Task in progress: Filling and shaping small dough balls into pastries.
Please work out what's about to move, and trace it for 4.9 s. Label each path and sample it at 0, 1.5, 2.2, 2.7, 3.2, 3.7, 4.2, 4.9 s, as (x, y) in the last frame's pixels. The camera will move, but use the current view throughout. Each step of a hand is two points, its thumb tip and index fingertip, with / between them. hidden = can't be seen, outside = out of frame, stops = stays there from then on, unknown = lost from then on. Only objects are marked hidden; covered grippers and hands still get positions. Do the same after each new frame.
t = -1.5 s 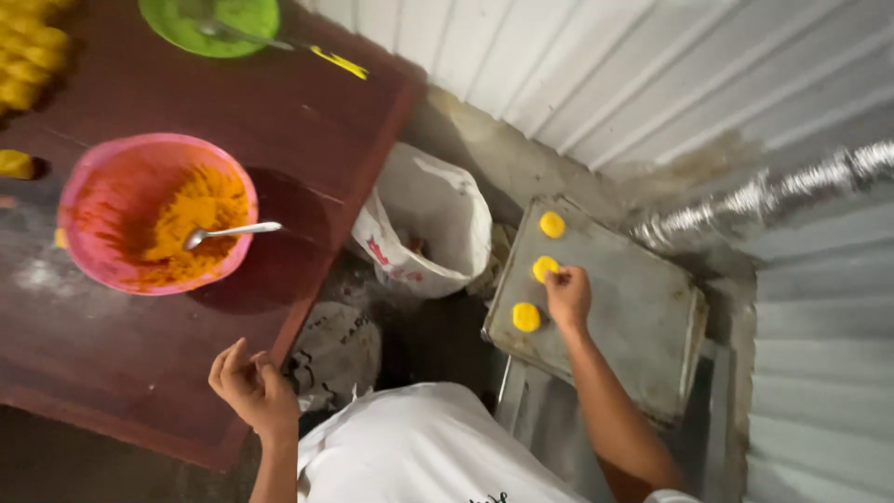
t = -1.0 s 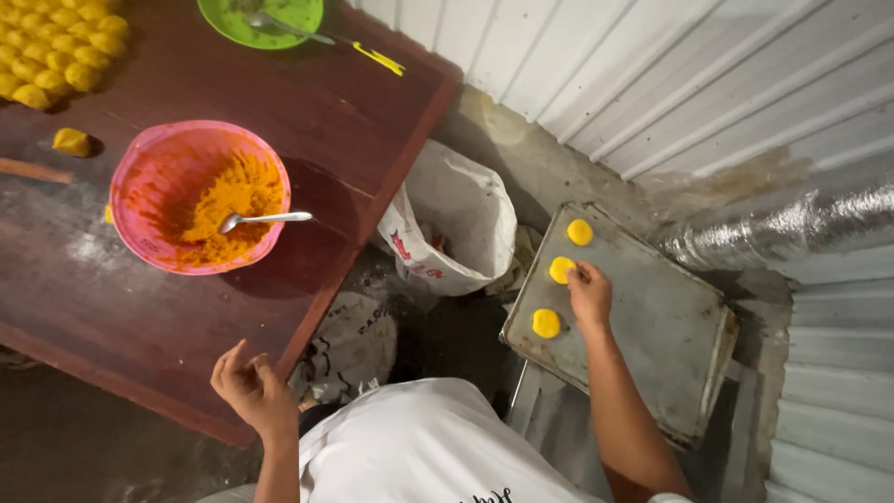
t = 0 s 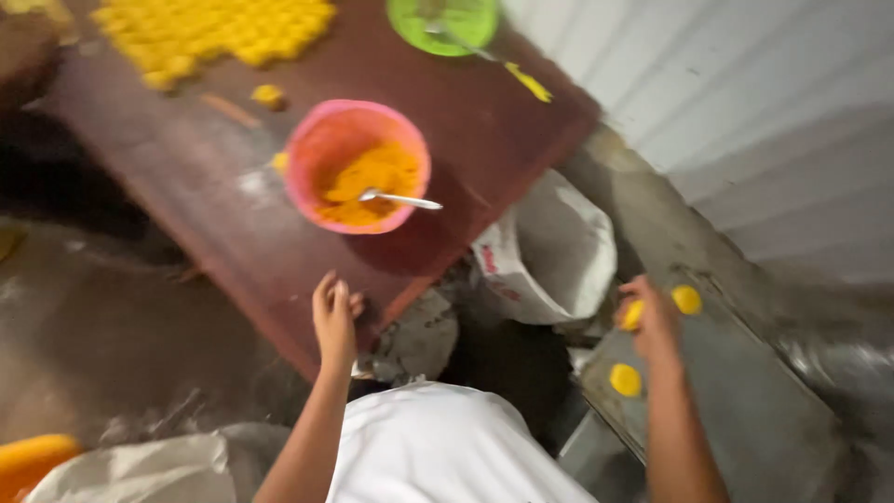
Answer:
round yellow pastry: (633, 314) (362, 268) (303, 309) (318, 334) (320, 281) (289, 234) stops
round yellow pastry: (686, 299) (683, 366) (571, 413) (345, 282) (341, 261) stops
round yellow pastry: (626, 379) (626, 379) (558, 380) (306, 212) stops
left hand: (338, 285)/(333, 274) (362, 281)/(350, 258) (297, 317)/(293, 296) (310, 335)/(308, 322) (318, 283)/(305, 273) (284, 180)/(260, 158) (253, 65)/(251, 64) (260, 325)/(239, 288)
right hand: (634, 284)/(627, 295) (705, 368)/(700, 355) (573, 383)/(568, 367) (352, 239)/(358, 246) (409, 275)/(410, 265) (438, 270)/(435, 272) (469, 286)/(467, 293) (431, 270)/(431, 273)

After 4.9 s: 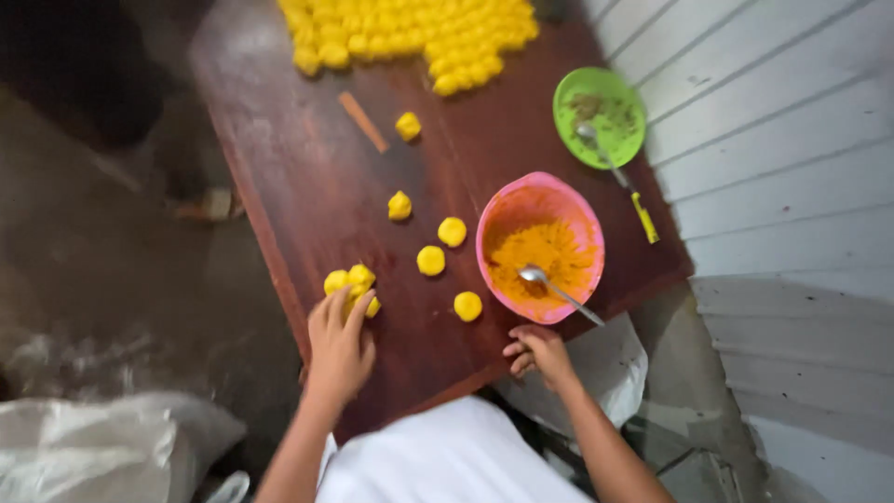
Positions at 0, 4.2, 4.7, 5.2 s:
yellow dough ball: (360, 277) (358, 304) stops
yellow dough ball: (337, 282) (320, 337) (320, 337) hidden
yellow dough ball: (369, 303) (366, 334) stops
yellow dough ball: (346, 305) (343, 341) stops
metal spoon: (560, 293) hidden (581, 332) (624, 313)
pink bowl of orange filling: (539, 249) hidden (515, 286) (577, 272)
left hand: (366, 335)/(369, 295) (435, 399)/(433, 392) (455, 304)/(482, 288) (352, 281)/(340, 255)
right hand: (521, 334)/(515, 334) (495, 210)/(486, 200) (594, 361)/(594, 336) (629, 346)/(628, 322)

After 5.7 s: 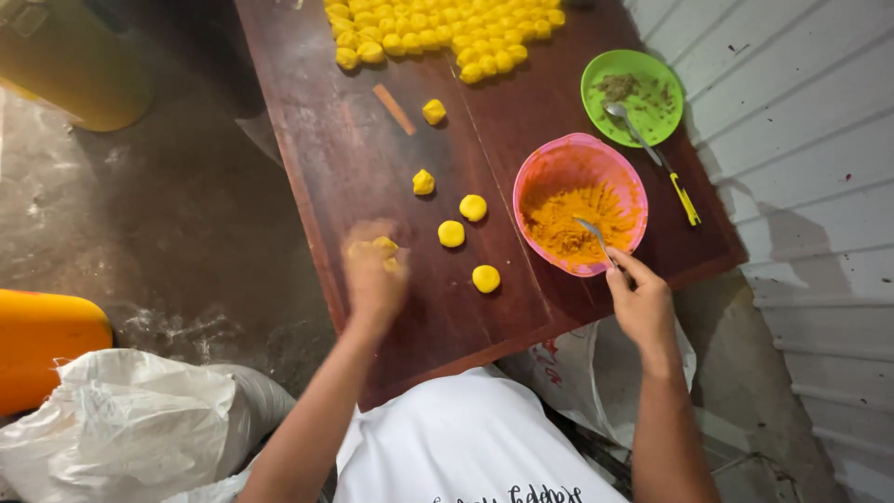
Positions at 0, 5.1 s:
left hand: (414, 243)/(398, 252) (461, 264)/(460, 259)
right hand: (609, 274)/(607, 253) (470, 146)/(464, 128)

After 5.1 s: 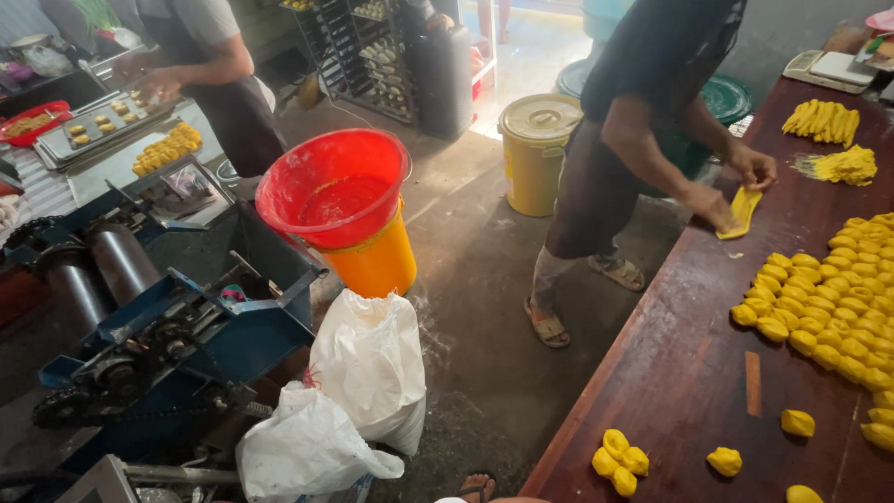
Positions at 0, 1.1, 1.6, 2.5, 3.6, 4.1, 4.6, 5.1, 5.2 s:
round yellow pastry: hidden outside outside (868, 495) stops
yellow dough ball: (724, 460) (724, 460) (724, 460) outside outside stops
yellow dough ball: (634, 460) (634, 460) (634, 460) (634, 460) (666, 401) (729, 396) stops
yellow dough ball: (615, 443) (615, 443) (615, 443) (615, 443) (648, 382) (621, 393) (647, 421) (699, 435) (699, 435)
yellow dough ball: (624, 482) (624, 482) (624, 482) (624, 482) (624, 482) (624, 482) (624, 482) (666, 427) (667, 417)
left hand: outside (744, 490)/(742, 470) outside/(779, 497) outside (645, 384)/(645, 372) (627, 373)/(618, 372) (661, 406)/(659, 403) (668, 421)/(672, 403) (652, 437)/(648, 419)
right hand: (809, 453)/(816, 434) outside outside outside outside outside outside outside outside

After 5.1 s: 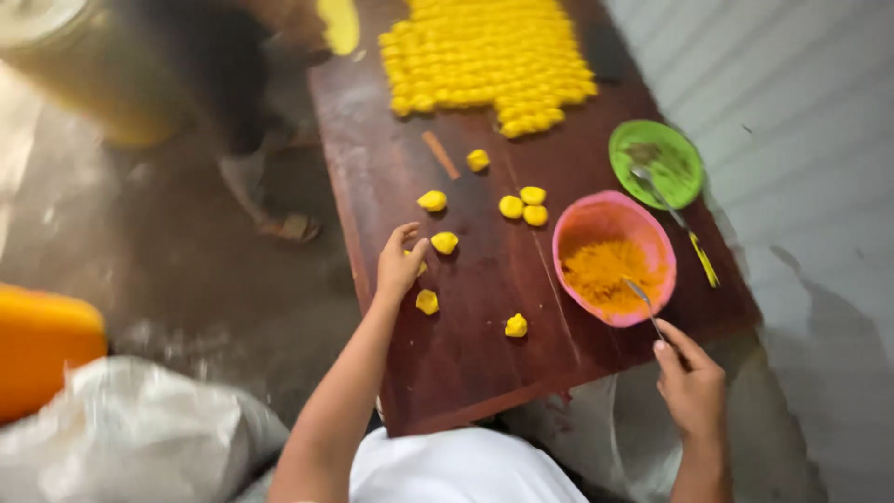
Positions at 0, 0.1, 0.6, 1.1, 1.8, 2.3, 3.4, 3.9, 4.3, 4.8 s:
yellow dough ball: (515, 326) (515, 326) (515, 326) (515, 326) (528, 317) (455, 323) (445, 324) (442, 318) (438, 317) (450, 318)
yellow dough ball: (420, 267) (412, 258) (376, 221) stops
yellow dough ball: (427, 302) (427, 302) (415, 274) (458, 320) (419, 265) stops
metal spoon: (647, 302) (655, 292) (640, 260) (655, 285) (666, 270) (657, 275) (620, 280) (594, 270) (587, 269) (576, 264)
left hand: (426, 246)/(419, 230) (425, 269)/(415, 258) (406, 263)/(396, 248) (457, 331)/(455, 304) (521, 323)/(525, 319) (455, 331)/(462, 311) (487, 285)/(486, 254) (437, 317)/(433, 290) (435, 319)/(426, 302) (450, 310)/(445, 302)
right hand: (662, 348)/(662, 325) (671, 339)/(669, 316) (659, 304)/(654, 282) (670, 323)/(667, 302) (680, 314)/(676, 291) (672, 314)/(668, 292) (627, 311)/(618, 295) (599, 292)/(602, 291) (592, 280)/(586, 281) (588, 278)/(574, 267)

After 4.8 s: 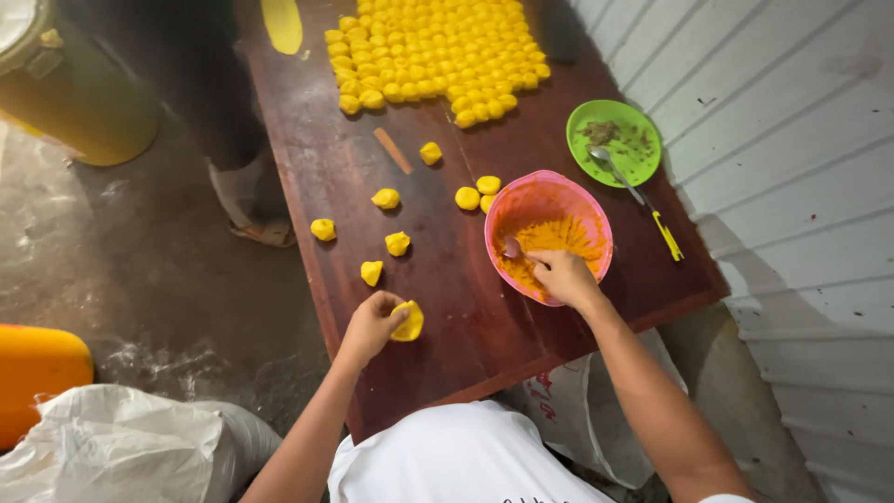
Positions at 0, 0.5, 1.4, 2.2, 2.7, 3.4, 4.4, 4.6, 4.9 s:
yellow dough ball: (407, 321) (413, 303) (423, 307) (452, 321) (442, 337) (422, 342) stops
metal spoon: (527, 256) (502, 265) (507, 302) (561, 278) stops
left hand: (407, 314)/(402, 306) (398, 300)/(401, 287) (407, 295)/(421, 284) (448, 350)/(441, 290) (441, 353)/(432, 333) (426, 359)/(413, 325) (421, 348)/(417, 343) (420, 349)/(421, 344) (384, 334)/(376, 313)
right hand: (541, 269)/(528, 258) (531, 288)/(510, 269) (539, 321)/(519, 306) (461, 346)/(471, 294) (444, 356)/(443, 326) (437, 353)/(431, 334) (427, 352)/(425, 342) (427, 353)/(424, 345) (424, 352)/(431, 333)

